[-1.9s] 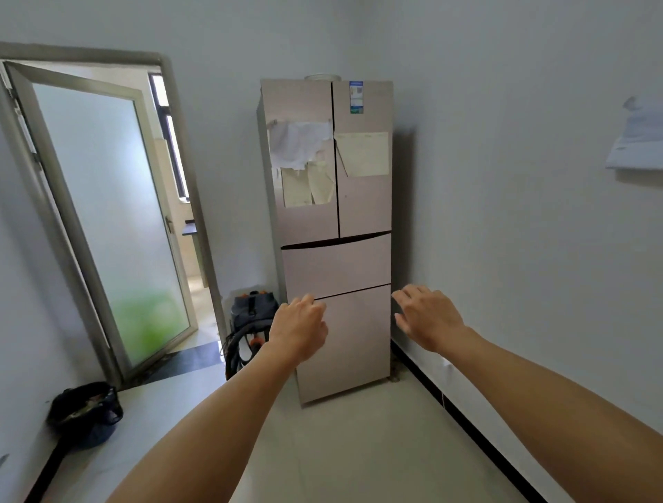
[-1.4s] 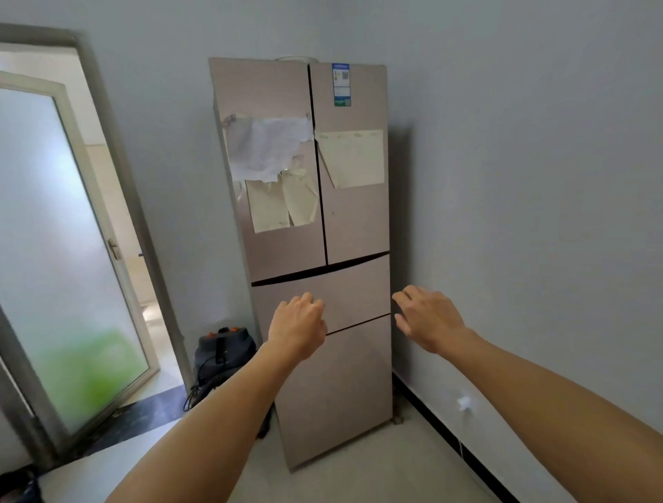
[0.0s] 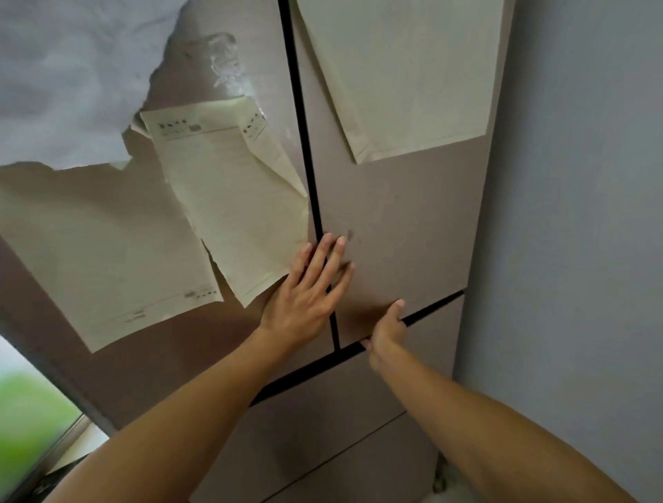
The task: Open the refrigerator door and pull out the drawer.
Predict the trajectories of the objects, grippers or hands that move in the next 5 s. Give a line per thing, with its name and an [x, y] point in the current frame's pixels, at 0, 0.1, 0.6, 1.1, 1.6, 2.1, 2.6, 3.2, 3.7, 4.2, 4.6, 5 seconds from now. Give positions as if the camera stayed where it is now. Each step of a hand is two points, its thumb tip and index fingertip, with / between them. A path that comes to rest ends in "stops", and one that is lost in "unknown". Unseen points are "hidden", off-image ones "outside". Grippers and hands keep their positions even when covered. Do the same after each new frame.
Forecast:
right refrigerator door: [399, 166] [399, 167] [407, 149] [456, 144] [575, 43] [564, 48] [545, 64] [508, 146] stops
left refrigerator door: [171, 197] [171, 197] [171, 197] [171, 197] [171, 197] [171, 197] [171, 197] [171, 197] [145, 197] [133, 183] [155, 218] outside
left hand: [323, 285]/[348, 256] [324, 285]/[348, 256] [385, 320]/[399, 289] [480, 335]/[483, 292] [598, 164]/[537, 127] outside/[662, 112] outside [314, 403]/[331, 409] [228, 377]/[258, 376] [235, 384]/[262, 373] [225, 452]/[259, 436] outside
right hand: [399, 302]/[386, 319] [399, 303]/[384, 319] [423, 316]/[401, 325] [551, 352]/[528, 356] [623, 345]/[610, 309] [613, 304]/[612, 283] [621, 296]/[614, 268] [439, 322]/[419, 298] [296, 257]/[305, 234] [306, 273]/[313, 234] [353, 366]/[334, 300] [313, 418]/[299, 377]

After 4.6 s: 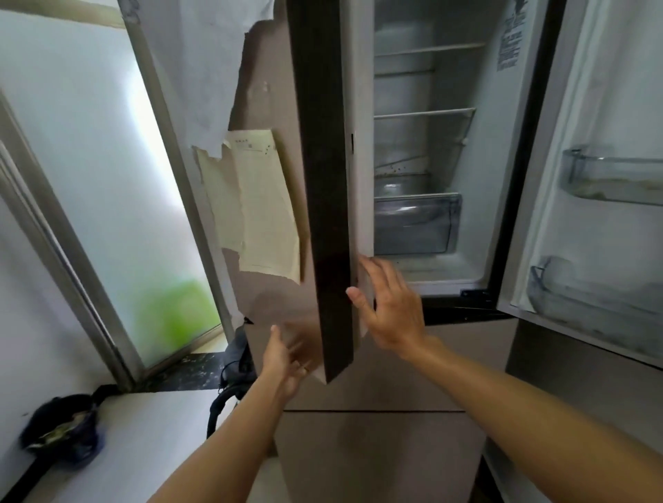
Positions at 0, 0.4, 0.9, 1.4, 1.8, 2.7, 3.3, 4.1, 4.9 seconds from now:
left refrigerator door: [280, 181] [195, 192] [132, 157] [147, 160] stops
clear refrigerator drawer: [414, 225] [414, 225] [414, 225] [414, 225] [414, 225] [414, 225] [364, 224] [370, 248] [369, 260]
left hand: [278, 325]/[301, 335] [163, 356]/[186, 365] [97, 317]/[47, 279] [84, 308]/[40, 271] [149, 267]/[146, 246] [314, 229]/[313, 212] [323, 230]/[320, 205] [312, 243]/[307, 234] [297, 275]/[298, 254]
right hand: [349, 284]/[358, 251] [323, 311]/[326, 293] [195, 351]/[204, 342] [183, 351]/[167, 331] [279, 292]/[285, 275] [397, 221]/[402, 208] [396, 210]/[401, 195] [411, 234]/[419, 222] [401, 246]/[403, 224]

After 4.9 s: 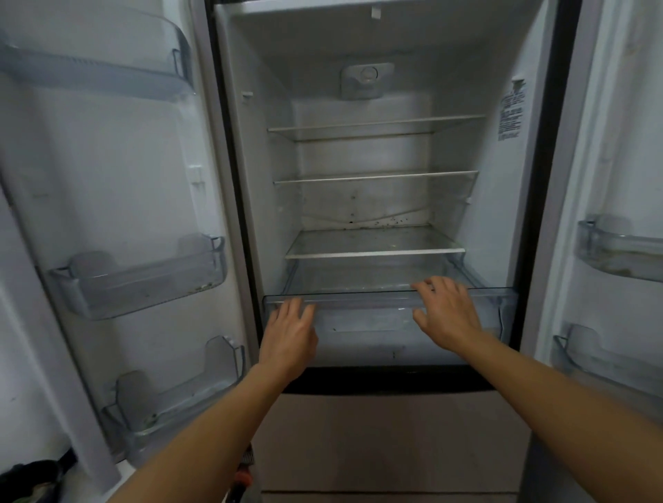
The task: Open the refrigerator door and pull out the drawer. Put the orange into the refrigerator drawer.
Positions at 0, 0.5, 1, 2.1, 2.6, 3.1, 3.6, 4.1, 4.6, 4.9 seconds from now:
clear refrigerator drawer: [383, 327] [371, 332] stops
left hand: [305, 339]/[306, 315] [230, 408]/[225, 408] unknown
right hand: [415, 309]/[415, 285] [318, 351]/[316, 330] outside unknown

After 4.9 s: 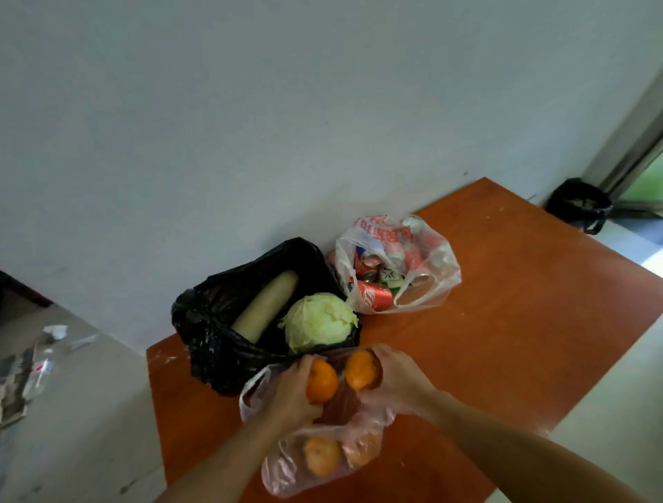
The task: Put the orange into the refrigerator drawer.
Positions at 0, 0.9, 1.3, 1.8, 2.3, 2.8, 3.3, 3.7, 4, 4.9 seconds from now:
orange: [320, 382] outside outside outside hidden hidden hidden outside outside outside
orange: [363, 370] outside outside hidden hidden hidden hidden hidden hidden hidden
left hand: [319, 406]/[320, 357] outside outside unknown
right hand: [358, 395]/[361, 355] outside unknown

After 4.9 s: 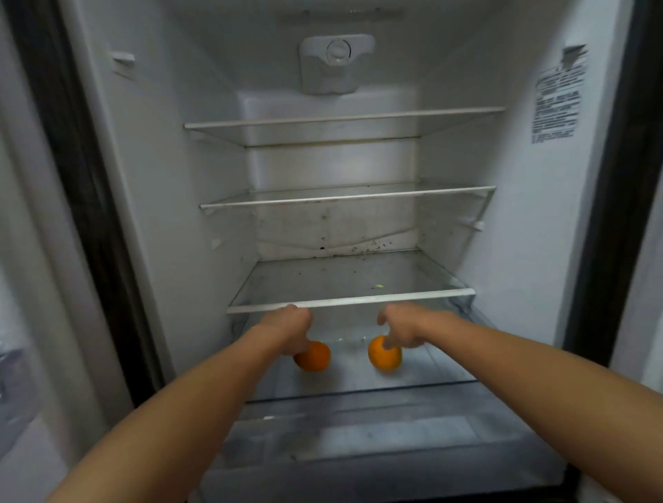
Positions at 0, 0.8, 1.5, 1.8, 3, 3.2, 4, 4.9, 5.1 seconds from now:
right hand: [383, 344]/[383, 321] outside unknown

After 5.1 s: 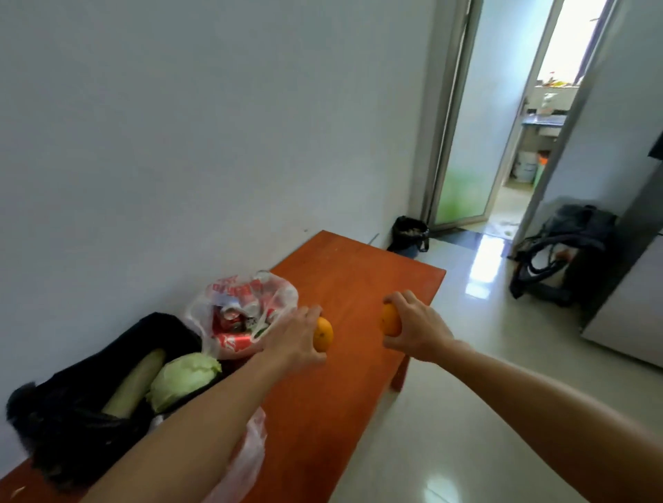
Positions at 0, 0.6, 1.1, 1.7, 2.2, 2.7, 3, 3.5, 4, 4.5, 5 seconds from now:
orange: [321, 334] [615, 273] outside outside outside outside outside outside outside outside hidden
orange: [391, 319] outside outside outside outside outside outside outside outside stops
left hand: [329, 354]/[325, 307] [619, 292]/[625, 254] outside outside outside outside outside outside outside outside outside
right hand: [379, 341]/[383, 300] outside outside outside outside outside outside outside outside outside outside

